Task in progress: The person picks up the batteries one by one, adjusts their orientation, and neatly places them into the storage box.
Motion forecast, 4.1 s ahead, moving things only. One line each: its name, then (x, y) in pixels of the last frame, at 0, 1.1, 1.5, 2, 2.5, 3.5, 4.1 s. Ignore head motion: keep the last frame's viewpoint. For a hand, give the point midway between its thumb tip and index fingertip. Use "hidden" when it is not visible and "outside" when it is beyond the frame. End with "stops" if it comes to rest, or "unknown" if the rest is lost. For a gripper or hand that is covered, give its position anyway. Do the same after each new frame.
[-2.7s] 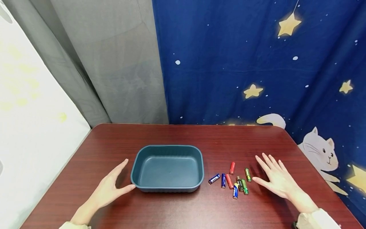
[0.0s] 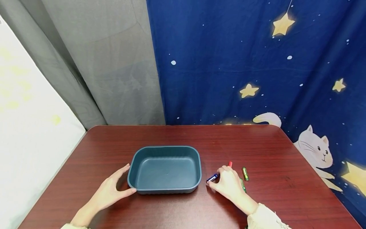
dark blue battery with white lettering: (213, 178) (215, 172) (214, 167) (208, 161) (194, 154) (160, 157) (147, 161)
right hand: (210, 181) (212, 175) (211, 168) (204, 163) (190, 156) (156, 159) (144, 163)

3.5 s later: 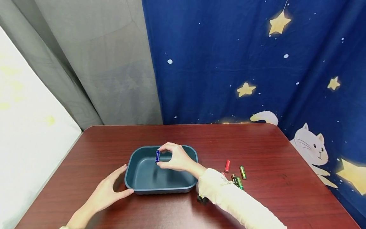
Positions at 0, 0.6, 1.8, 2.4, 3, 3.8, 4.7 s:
dark blue battery with white lettering: (158, 156) (144, 161) (138, 169) (139, 172) stops
right hand: (154, 159) (141, 163) (135, 170) (135, 174) (134, 171) (134, 164) (169, 157)

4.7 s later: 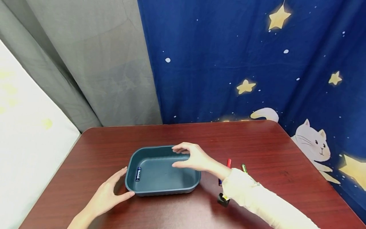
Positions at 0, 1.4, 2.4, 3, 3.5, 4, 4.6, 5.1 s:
red battery: (226, 178) (226, 178) (227, 179) (228, 177) (226, 164) (208, 154) (178, 154) (154, 163)
right hand: (169, 158) (225, 176) (224, 180) (225, 178) (223, 166) (205, 155) (175, 155) (150, 166)

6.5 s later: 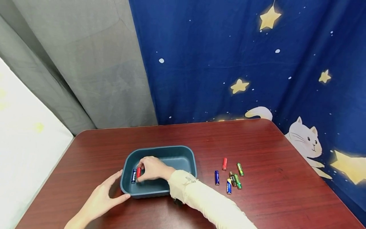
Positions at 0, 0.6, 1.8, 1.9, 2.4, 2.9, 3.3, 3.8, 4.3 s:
right hand: (134, 176) (134, 179) (138, 171) (141, 169) (168, 155) (195, 147) (208, 156) (216, 173) (215, 179)

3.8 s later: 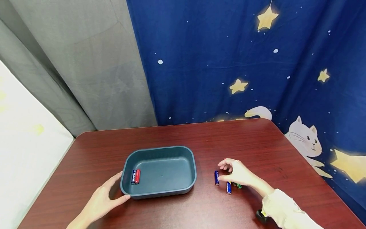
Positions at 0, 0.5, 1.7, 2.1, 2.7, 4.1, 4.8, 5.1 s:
dark blue battery: (217, 177) (216, 178) (217, 176) (218, 172) (215, 164) (179, 152) (163, 158) (159, 161)
right hand: (215, 173) (215, 179) (215, 178) (215, 175) (212, 166) (176, 155) (160, 160) (155, 164)

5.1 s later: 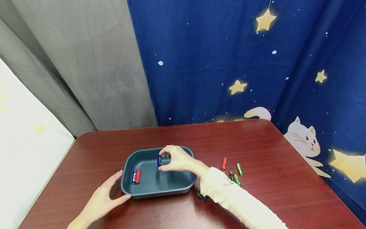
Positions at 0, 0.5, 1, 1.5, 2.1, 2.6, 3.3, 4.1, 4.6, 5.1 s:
dark blue battery: (159, 161) (149, 167) (144, 171) (143, 175) stops
right hand: (155, 164) (145, 169) (141, 173) (139, 177) (138, 178) (137, 175) (154, 154) (209, 154) (224, 174) (226, 185)

